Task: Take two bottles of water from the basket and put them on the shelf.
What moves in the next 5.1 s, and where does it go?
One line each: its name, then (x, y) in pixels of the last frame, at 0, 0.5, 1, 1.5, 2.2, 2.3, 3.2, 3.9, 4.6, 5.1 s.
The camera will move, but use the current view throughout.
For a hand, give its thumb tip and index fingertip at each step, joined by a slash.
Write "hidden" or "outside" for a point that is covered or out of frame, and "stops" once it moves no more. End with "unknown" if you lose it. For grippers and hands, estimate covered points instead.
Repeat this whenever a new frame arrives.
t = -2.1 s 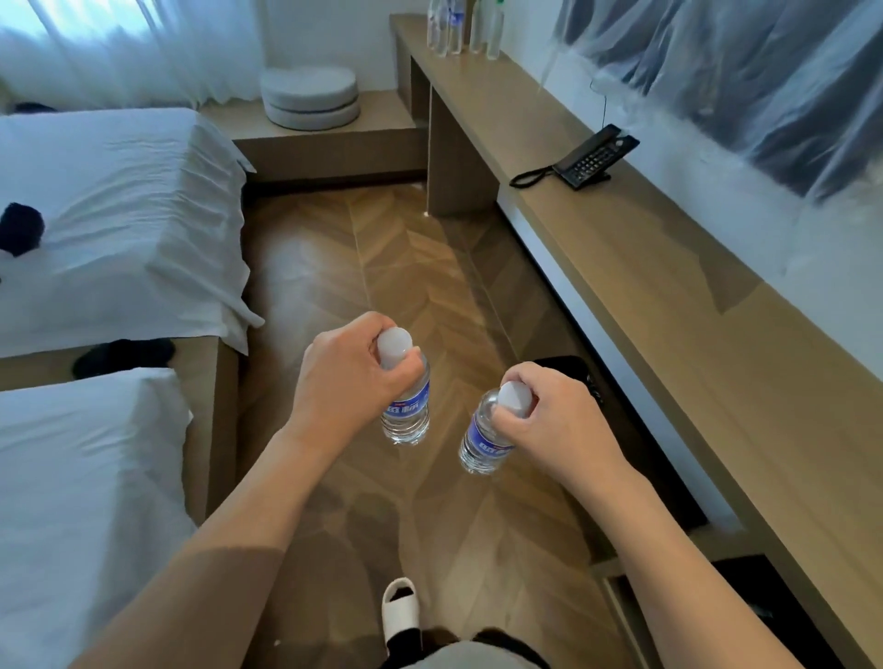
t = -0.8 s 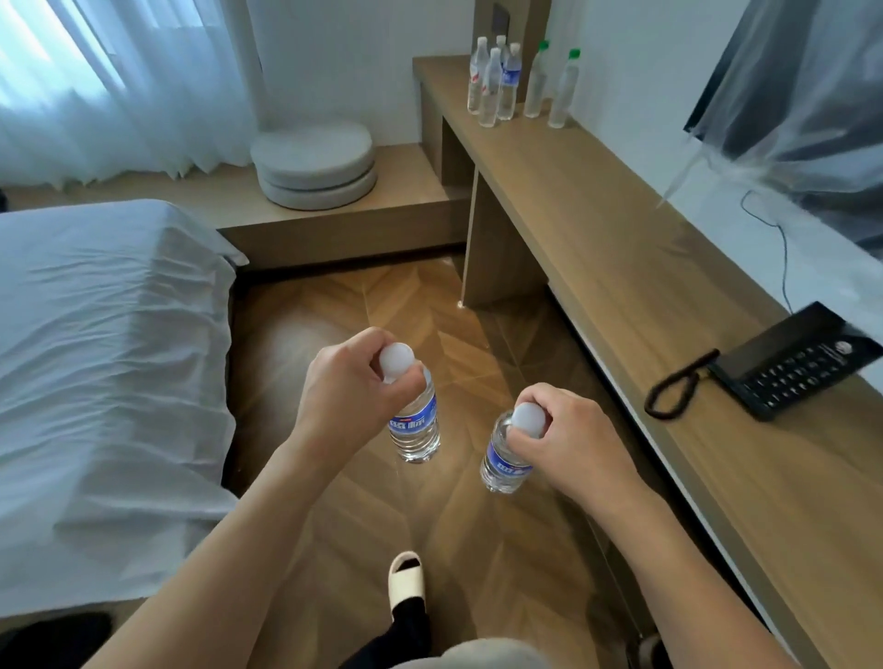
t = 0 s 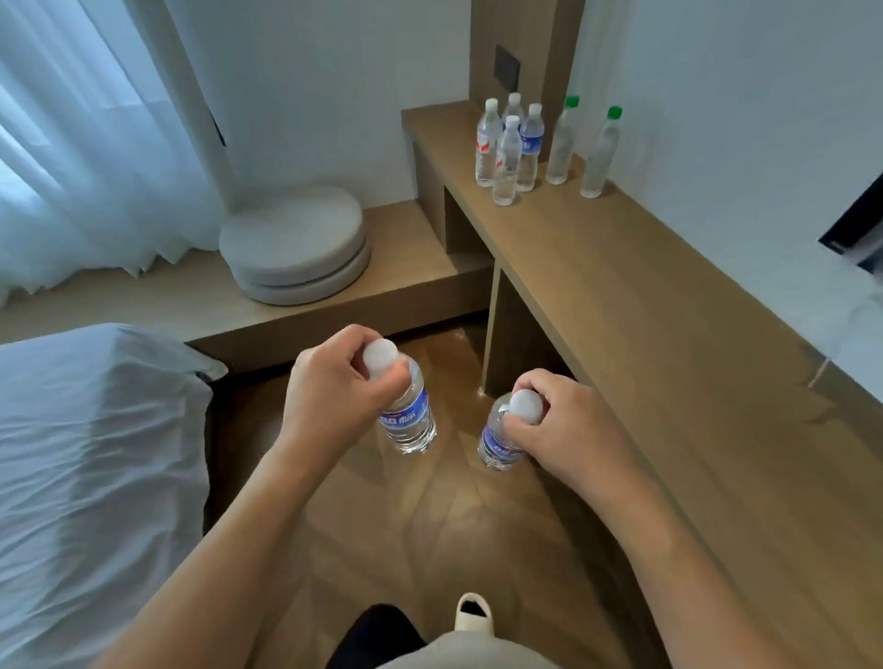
blue-label water bottle: (404, 407) (391, 215) (434, 135) (494, 120) (520, 138) (520, 138) (517, 115) hidden hidden hidden
blue-label water bottle: (504, 435) (468, 251) (502, 159) (535, 132) (541, 136) (541, 134) (537, 105) hidden hidden hidden
left hand: (403, 363)/(390, 357) (399, 201)/(390, 197) (439, 132)/(435, 127) (499, 120)/(494, 125) (529, 138)/(521, 140) (528, 138)/(523, 140) (581, 118)/(599, 111) (609, 331)/(651, 341) outside unknown
right hand: (502, 416)/(514, 403) (472, 244)/(482, 236) (511, 156)/(517, 152) (540, 133)/(546, 131) (544, 135)/(551, 137) (543, 135)/(551, 136) (579, 142)/(611, 134) (557, 382)/(608, 415) outside unknown

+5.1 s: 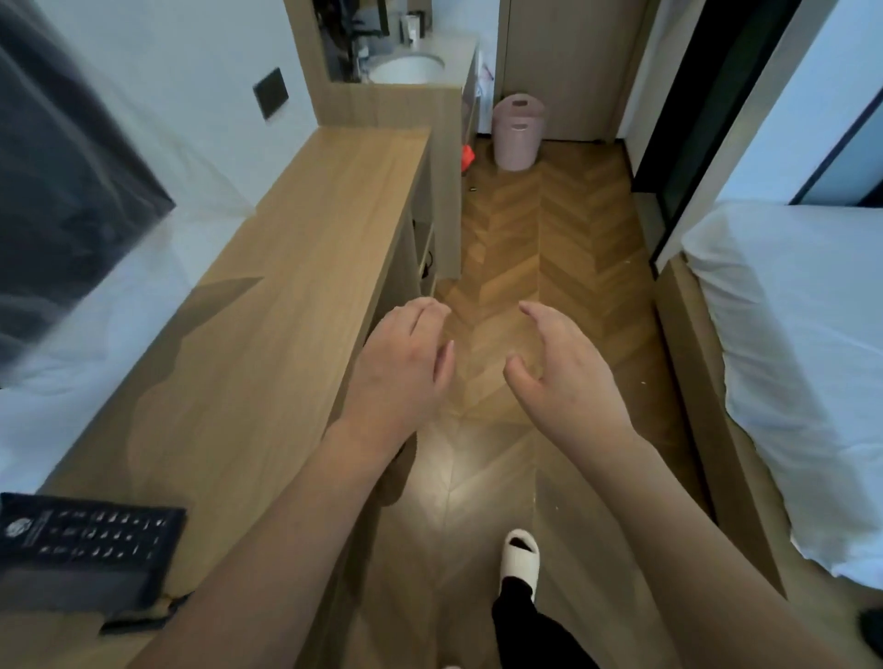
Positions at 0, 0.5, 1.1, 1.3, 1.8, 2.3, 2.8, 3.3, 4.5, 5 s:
clear unlabeled water bottle: hidden hidden hidden hidden hidden hidden hidden hidden (520, 41) (513, 75)
clear unlabeled water bottle: hidden hidden hidden hidden hidden hidden hidden hidden (518, 39) (501, 130)
left hand: (448, 345)/(444, 315) (503, 180)/(500, 164) (515, 87)/(516, 73) (531, 73)/(531, 62) (568, 28)/(568, 19) (562, 5)/(562, 0) outside outside (515, 38)/(510, 42) (505, 128)/(499, 132)
right hand: (510, 350)/(521, 295) (554, 183)/(561, 152) (549, 94)/(560, 73) (560, 82)/(570, 65) (591, 35)/(598, 21) (583, 11)/(588, 0) outside outside (522, 35)/(514, 36) (503, 128)/(496, 130)

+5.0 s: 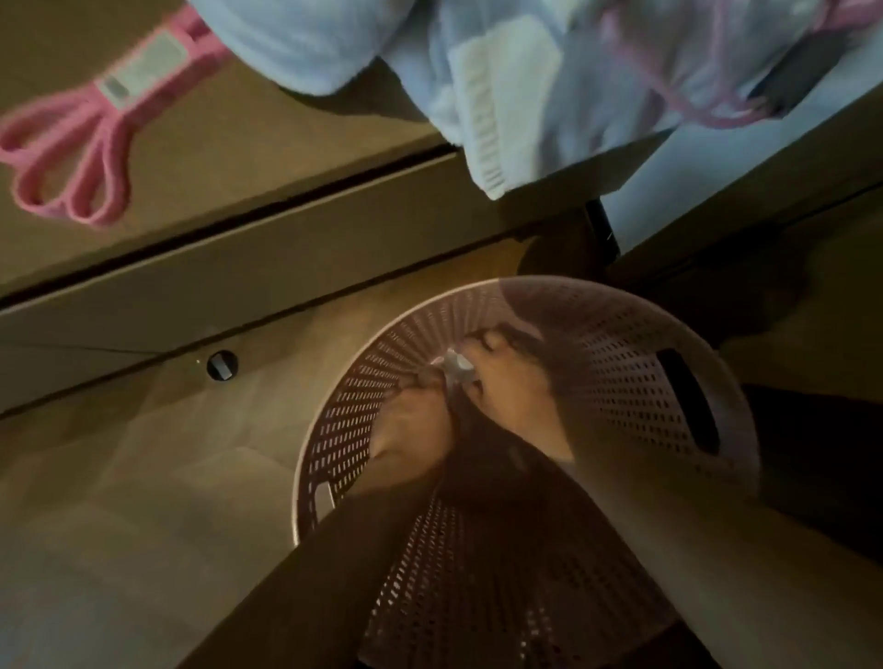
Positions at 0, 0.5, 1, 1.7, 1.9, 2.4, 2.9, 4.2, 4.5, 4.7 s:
clear unlabeled water bottle: (496, 500) (455, 391) hidden hidden hidden hidden hidden hidden hidden hidden
clear unlabeled water bottle: (459, 367) (519, 396) hidden hidden hidden hidden hidden hidden hidden hidden
left hand: (446, 399)/(433, 368) (468, 387)/(441, 348) unknown
right hand: (468, 376)/(453, 340) (518, 417)/(520, 378) unknown

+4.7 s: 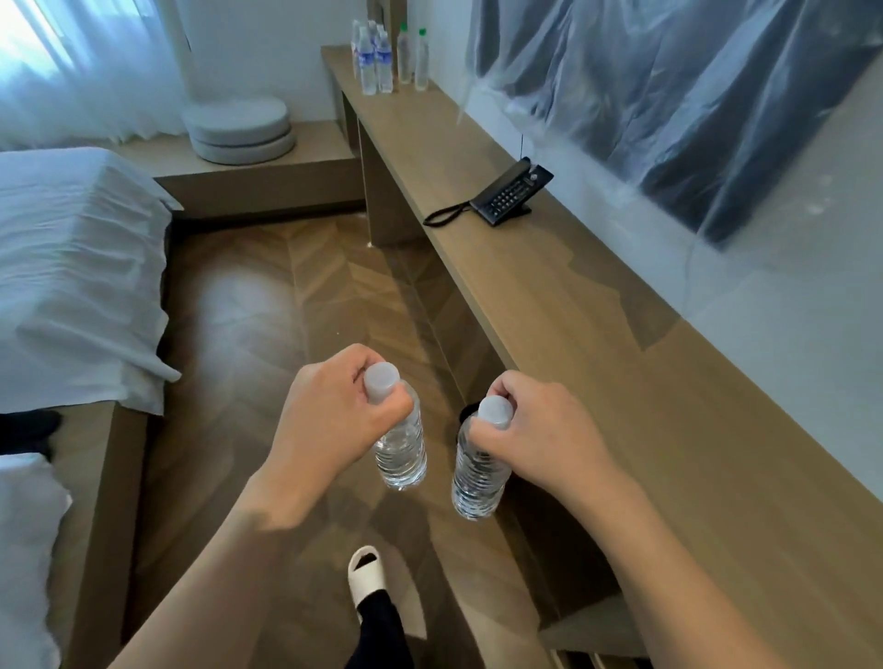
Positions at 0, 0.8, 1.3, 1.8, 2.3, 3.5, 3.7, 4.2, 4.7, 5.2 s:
clear unlabeled water bottle: (399, 439) (252, 209) (237, 122) (219, 65) (243, 49) outside outside outside (396, 41) (395, 47)
clear unlabeled water bottle: (481, 465) (305, 213) (280, 121) (253, 72) (269, 60) (340, 27) (360, 41) (374, 48) stops
left hand: (400, 389)/(387, 383) (249, 177)/(240, 174) (231, 97)/(223, 92) (218, 47)/(212, 41) (245, 32)/(241, 29) outside outside outside (403, 33)/(405, 33) (402, 38)/(405, 39)
right hand: (474, 425)/(493, 413) (302, 193)/(316, 192) (275, 108)/(287, 108) (254, 63)/(264, 64) (268, 51)/(277, 51) (343, 24)/(348, 24) (363, 38)/(367, 39) (374, 48)/(377, 46) stops

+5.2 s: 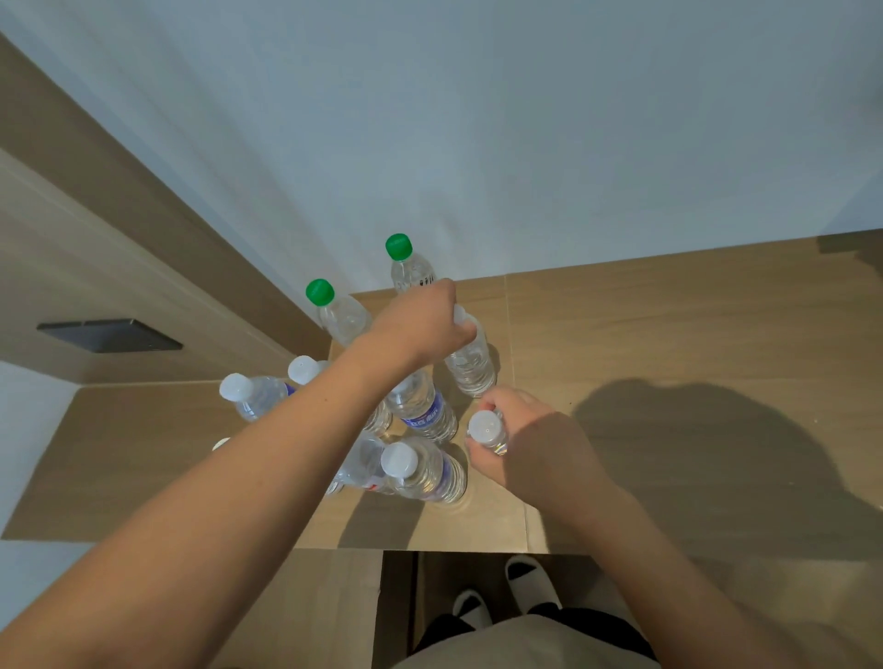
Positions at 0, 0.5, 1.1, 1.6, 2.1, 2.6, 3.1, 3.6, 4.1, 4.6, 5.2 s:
clear unlabeled water bottle: (488, 432) (492, 460) (492, 460) hidden hidden hidden hidden hidden hidden hidden hidden
left hand: (464, 319)/(450, 312) (444, 339)/(438, 296) outside unknown
right hand: (472, 441)/(483, 420) (497, 457)/(524, 397) outside unknown

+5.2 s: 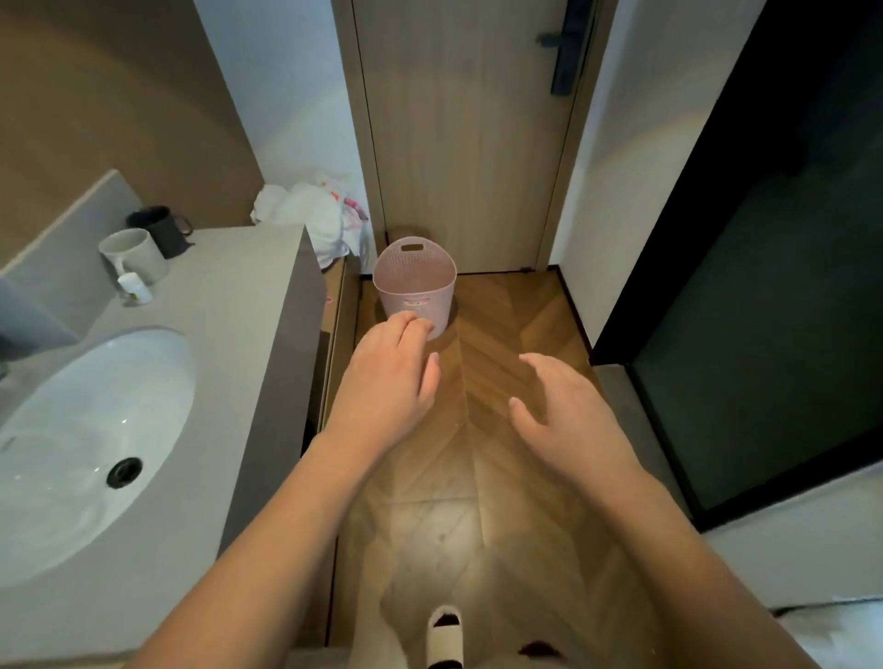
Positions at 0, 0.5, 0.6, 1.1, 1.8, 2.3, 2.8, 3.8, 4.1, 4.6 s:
clear water bottle with white cap: hidden hidden hidden hidden (408, 286) (408, 286) (408, 286) (414, 274) (414, 267) (406, 239)
left hand: (430, 356)/(425, 332) (471, 219)/(467, 205) (477, 200)/(473, 187) (480, 133)/(475, 128) (420, 106)/(414, 107) (397, 137)/(385, 140) (403, 241)/(395, 246) (414, 281)/(405, 284) (421, 294)/(410, 295) (413, 284)/(405, 284)
right hand: (510, 397)/(519, 351) (526, 234)/(529, 213) (529, 205)/(531, 187) (511, 138)/(513, 124) (448, 100)/(444, 94) (412, 134)/(399, 132) (410, 250)/(401, 253) (413, 282)/(408, 277) (406, 274)/(400, 272) (397, 247)/(399, 240)

